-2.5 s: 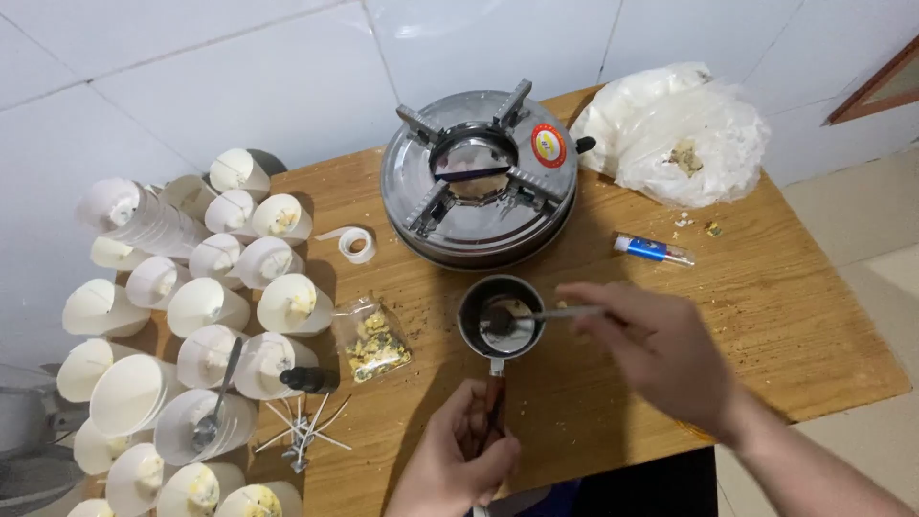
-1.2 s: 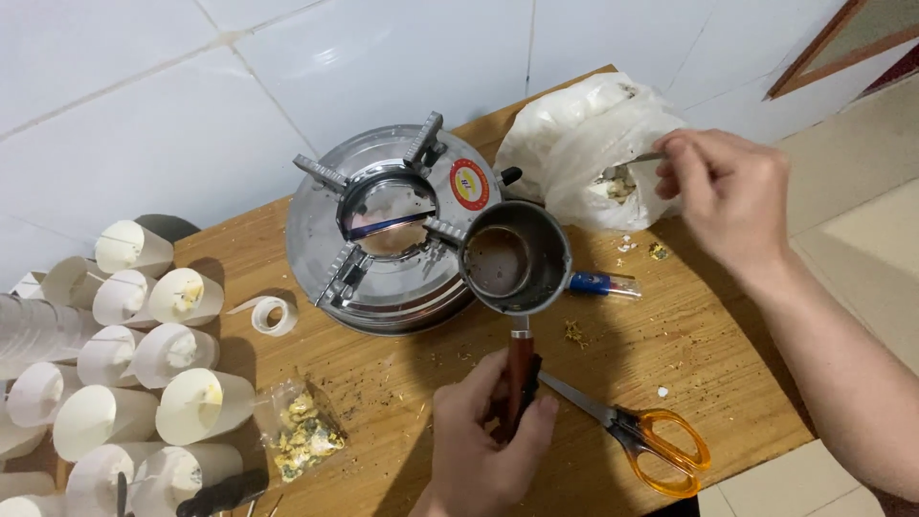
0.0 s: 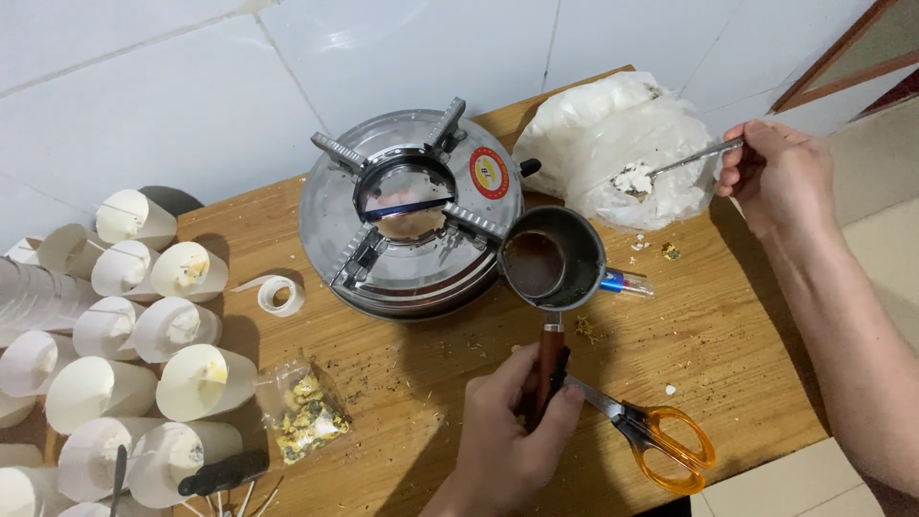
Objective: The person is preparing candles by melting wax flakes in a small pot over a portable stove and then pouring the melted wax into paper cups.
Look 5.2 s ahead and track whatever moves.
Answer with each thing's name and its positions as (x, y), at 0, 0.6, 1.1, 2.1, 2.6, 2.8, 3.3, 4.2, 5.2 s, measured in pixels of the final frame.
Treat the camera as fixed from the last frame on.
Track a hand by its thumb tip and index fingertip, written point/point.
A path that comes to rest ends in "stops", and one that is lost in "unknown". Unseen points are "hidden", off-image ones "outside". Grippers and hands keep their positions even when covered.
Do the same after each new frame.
small metal pot with wooden handle: (551, 260) (583, 281) (593, 277) (550, 267) (549, 267) (549, 268) (570, 274) (607, 290) (607, 290)
long thin metal spoon: (689, 158) (695, 171) (619, 226) (665, 146) (682, 150) (685, 154) (682, 156) (650, 251) (657, 264)
left hand: (582, 386)/(566, 396) (604, 400)/(592, 403) (595, 398)/(599, 386) (575, 396)/(573, 372) (575, 395)/(574, 375) (575, 394)/(572, 376) (579, 399)/(581, 385) (573, 404)/(588, 390) (571, 408)/(580, 389)
right hand: (746, 123)/(727, 139) (766, 123)/(759, 140) (776, 219)/(737, 214) (714, 132)/(689, 148) (744, 132)/(725, 142) (759, 127)/(741, 138) (774, 122)/(759, 132) (802, 275)/(742, 271) (852, 288)/(789, 282)

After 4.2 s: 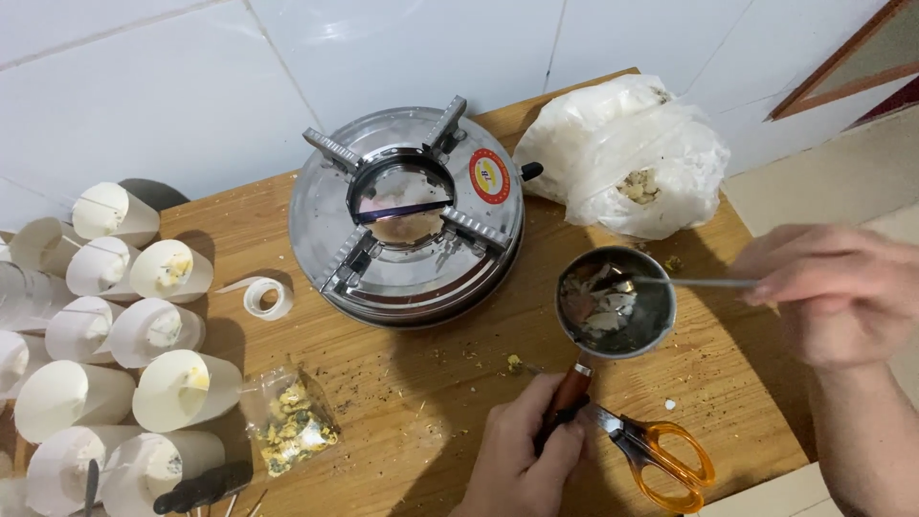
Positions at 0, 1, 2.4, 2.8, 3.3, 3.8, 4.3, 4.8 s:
small metal pot with wooden handle: (615, 303) (614, 304) (347, 423) (343, 479) (334, 460) (293, 454) (300, 457) (344, 462)
long thin metal spoon: (689, 283) (692, 294) outside stops
glass dropper with black cap: (178, 497) (178, 497) (178, 497) (184, 500) (167, 470) (248, 383) (283, 368) (169, 457)
left hand: (577, 423)/(592, 407) (575, 427)/(584, 406) outside outside outside outside outside outside
right hand: (824, 297)/(756, 288) (873, 310)/(802, 300) (598, 289)/(585, 233) outside outside (177, 444)/(171, 414) (218, 423)/(223, 396) outside/(81, 511)

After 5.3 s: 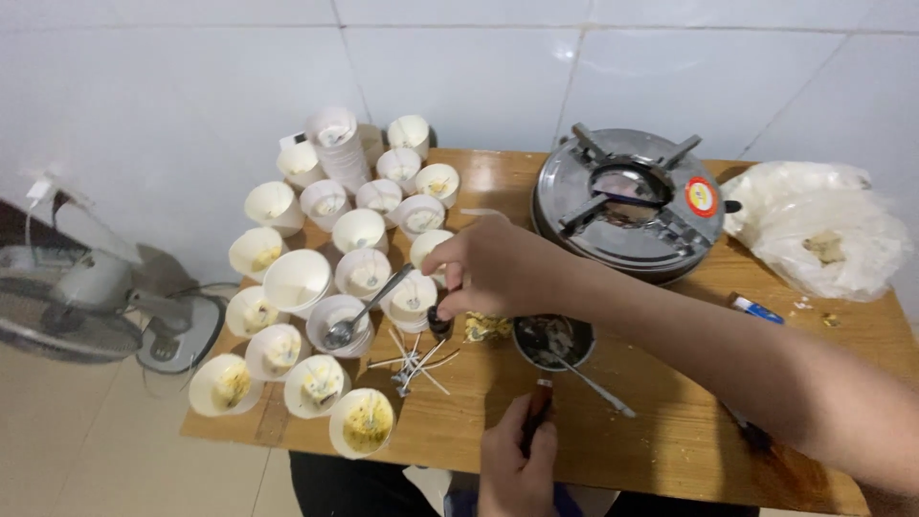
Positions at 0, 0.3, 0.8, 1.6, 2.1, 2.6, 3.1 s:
small metal pot with wooden handle: (553, 339) (540, 310) (693, 153) (717, 70) (685, 67) (716, 44) (710, 59)
long thin metal spoon: (590, 382) (590, 382) (749, 148) (760, 65) (787, 54) (769, 79) (759, 65)
left hand: (544, 422)/(554, 414) (533, 403)/(543, 391) (655, 238)/(639, 234) (658, 124)/(648, 160) (623, 111)/(586, 136) (649, 105)/(627, 125) (643, 115)/(622, 125)
right hand: (441, 318)/(427, 278) (579, 337)/(552, 298) (767, 155)/(764, 141) (809, 47)/(769, 70) (893, 29)/(848, 47) (879, 49)/(803, 82) (856, 47)/(810, 65)

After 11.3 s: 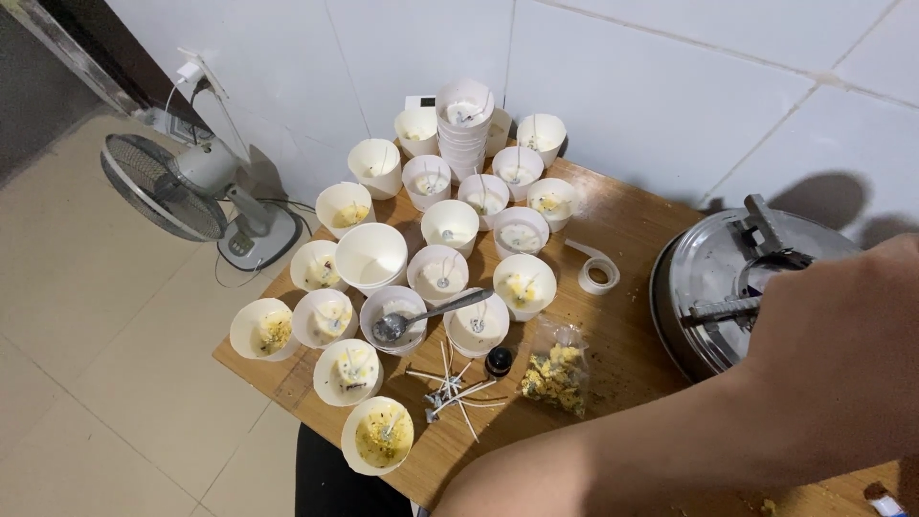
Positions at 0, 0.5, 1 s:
left hand: outside/(917, 327) outside outside

